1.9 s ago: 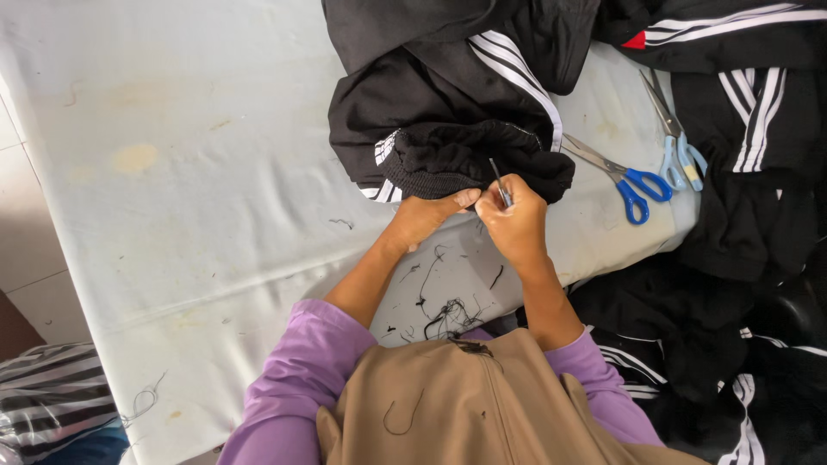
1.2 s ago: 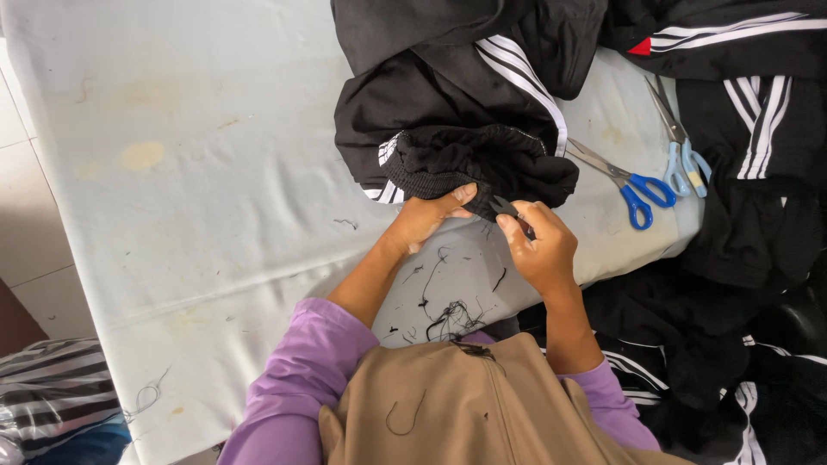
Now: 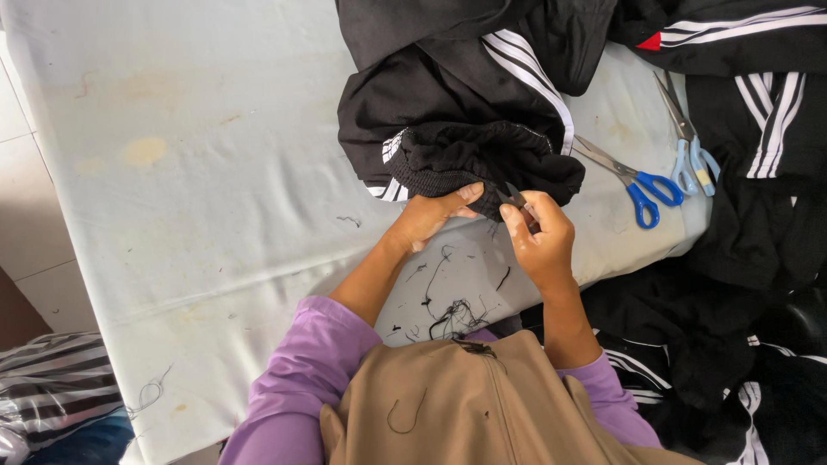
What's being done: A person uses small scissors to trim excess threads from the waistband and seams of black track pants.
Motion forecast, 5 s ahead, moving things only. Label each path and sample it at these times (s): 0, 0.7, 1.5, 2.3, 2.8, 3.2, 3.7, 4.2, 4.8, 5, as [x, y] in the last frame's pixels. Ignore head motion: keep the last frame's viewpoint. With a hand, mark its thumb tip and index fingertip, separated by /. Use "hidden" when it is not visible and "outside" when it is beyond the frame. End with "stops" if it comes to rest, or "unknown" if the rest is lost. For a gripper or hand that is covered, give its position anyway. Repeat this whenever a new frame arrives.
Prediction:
small black thread snips: [519, 205] [526, 218] [509, 201] [508, 213] [544, 194] [540, 218] [536, 221] [521, 209] stops
left hand: [474, 188]/[474, 190] [474, 188]/[474, 191] [485, 205]/[476, 205] [488, 193]/[485, 198] [479, 197]/[480, 197] [471, 195]/[475, 196] [478, 183]/[480, 187] stops
right hand: [506, 204]/[514, 206] [501, 214]/[504, 220] [498, 203]/[497, 206] [488, 214]/[502, 210] [516, 204]/[515, 205] [515, 227]/[516, 228] [523, 214]/[523, 208] [507, 212]/[519, 209] [507, 207]/[515, 209] [513, 204]/[517, 210]

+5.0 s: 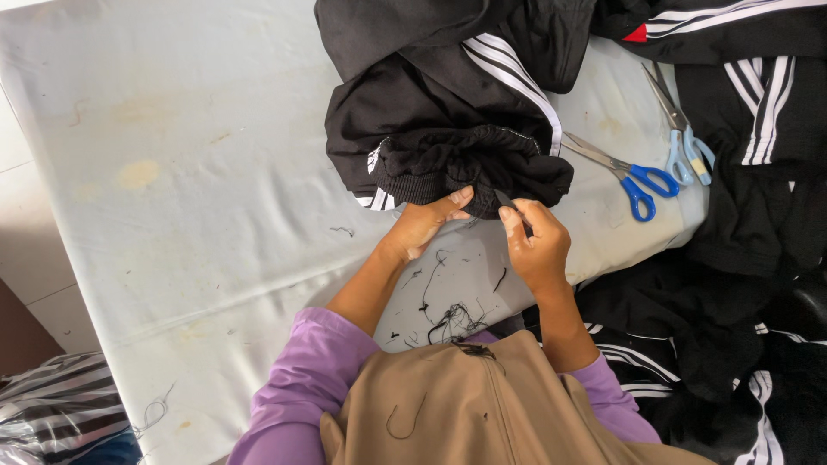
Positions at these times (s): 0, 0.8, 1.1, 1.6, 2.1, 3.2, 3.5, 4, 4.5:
small black thread snips: [513, 212] [502, 271] [518, 222] [515, 221] [512, 221] [498, 219] [519, 225] [520, 261] [524, 230]
left hand: [470, 185]/[475, 186] [473, 185]/[475, 195] [469, 182]/[473, 194] [469, 183]/[474, 192] [469, 183]/[473, 195] [465, 192]/[474, 188] [472, 190]/[480, 195] [474, 190]/[479, 202] [463, 193]/[468, 207]
right hand: [505, 207]/[509, 213] [474, 287]/[472, 273] [500, 225]/[513, 220] [501, 222]/[511, 221] [497, 221]/[509, 223] [479, 212]/[482, 207] [498, 224]/[495, 230] [493, 263]/[491, 273] [510, 231]/[518, 224]

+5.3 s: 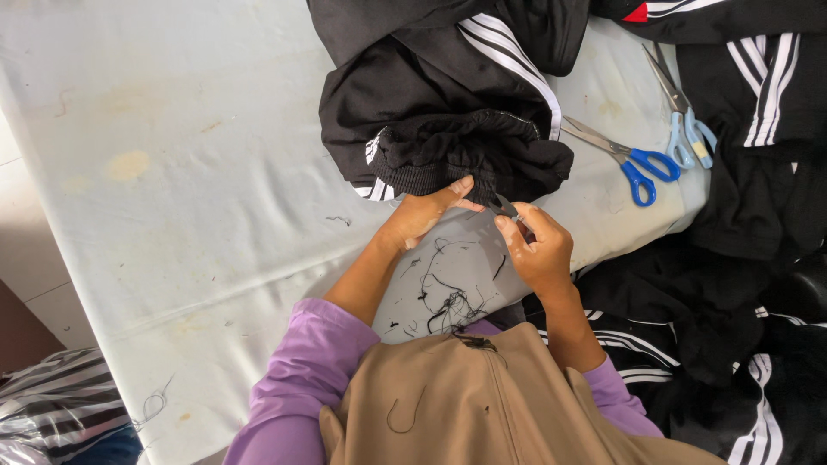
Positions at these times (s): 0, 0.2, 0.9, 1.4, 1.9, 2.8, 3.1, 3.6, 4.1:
left hand: [462, 181]/[467, 198] [458, 182]/[463, 202] [469, 181]/[474, 198] [465, 183]/[470, 204] [466, 180]/[471, 199] [467, 183]/[475, 198] [469, 178]/[478, 185] [462, 184]/[464, 182] [473, 186]/[467, 191]
right hand: [498, 216]/[506, 212] [501, 217]/[509, 212] [501, 217]/[507, 214] [502, 219]/[509, 216] [500, 217]/[506, 214] [485, 211]/[496, 218] [478, 229]/[486, 222] [489, 232]/[495, 244] [482, 203]/[488, 207]

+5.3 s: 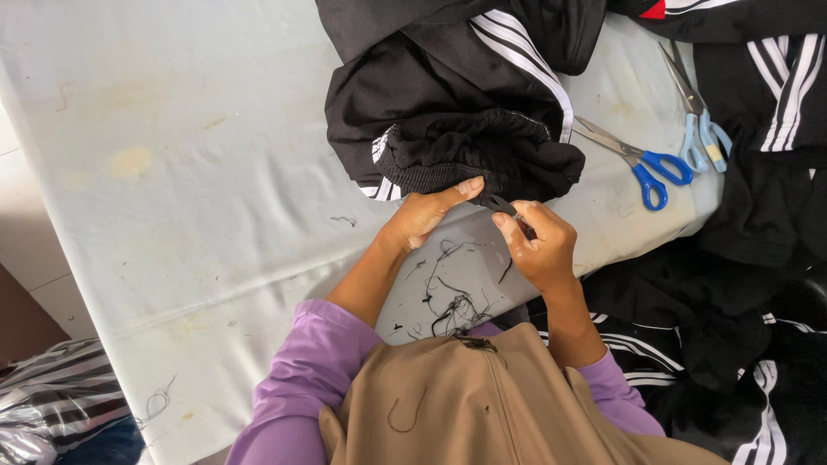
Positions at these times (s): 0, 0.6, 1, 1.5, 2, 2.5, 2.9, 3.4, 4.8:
small black thread snips: [510, 213] [513, 216] [520, 210] [515, 199] [511, 214] [525, 201] [508, 196] [519, 239] [516, 211]
left hand: [477, 188]/[472, 194] [479, 189]/[471, 194] [478, 185]/[469, 192] [475, 185]/[462, 192] [478, 185]/[465, 189] [476, 182]/[473, 177] [470, 198]/[465, 194] [470, 179]/[469, 183] [478, 194]/[466, 202]
right hand: [495, 214]/[509, 217] [498, 217]/[511, 221] [507, 210]/[517, 217] [499, 199]/[499, 208] [485, 204]/[487, 199] [494, 201]/[501, 193] [494, 198]/[495, 201] [490, 246]/[495, 260] [497, 204]/[498, 208]

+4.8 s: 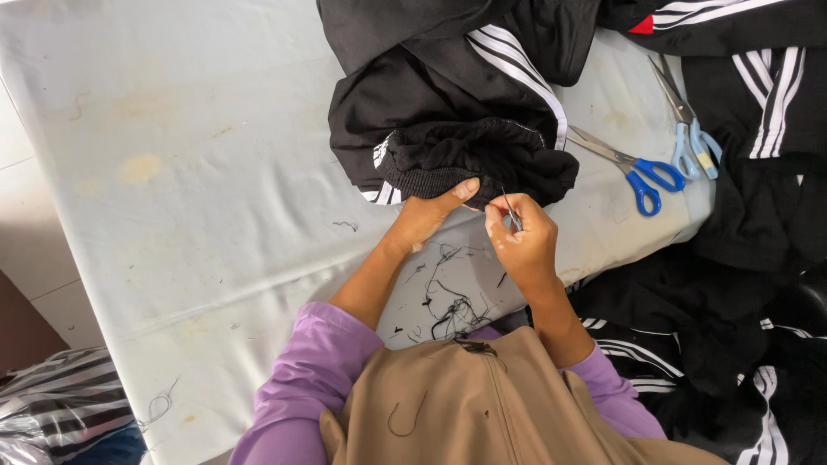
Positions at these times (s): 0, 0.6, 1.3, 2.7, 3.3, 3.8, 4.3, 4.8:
small black thread snips: [512, 213] [526, 192] [527, 215] [511, 222] [507, 219] [504, 216] [527, 214] [527, 207]
right hand: [493, 207]/[494, 210] [497, 209]/[498, 209] [497, 216]/[503, 209] [494, 226]/[509, 223] [491, 219]/[502, 227] [488, 214]/[502, 210] [492, 217]/[500, 214] [497, 206]/[501, 209]

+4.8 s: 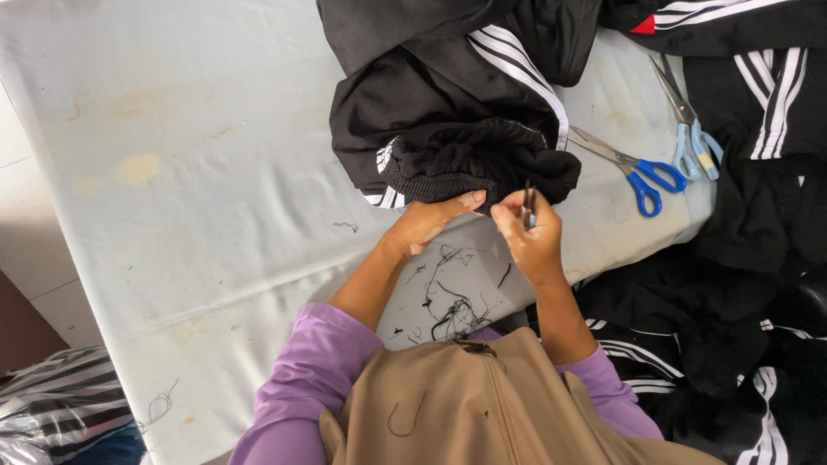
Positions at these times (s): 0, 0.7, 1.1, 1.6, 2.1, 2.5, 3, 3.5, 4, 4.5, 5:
small black thread snips: [529, 208] [531, 221] [530, 217] [515, 220] [516, 217] [529, 204] [526, 206] [533, 203] [517, 167] [514, 201] [513, 225]
left hand: [471, 198]/[474, 196] [474, 192]/[478, 205] [478, 194]/[481, 205] [474, 179]/[477, 189] [457, 165]/[470, 174] [475, 189]/[475, 203] [489, 185]/[480, 214] [473, 189]/[489, 169] [466, 199]/[475, 190] [465, 200]/[475, 193] [458, 201]/[466, 202]
right hand: [498, 207]/[502, 210] [504, 221]/[506, 221] [498, 211]/[506, 213] [490, 222]/[495, 239] [480, 208]/[500, 196] [500, 204]/[501, 236] [499, 198]/[514, 187] [520, 196]/[519, 189] [496, 156]/[500, 175] [484, 192]/[486, 180] [489, 227]/[485, 235]

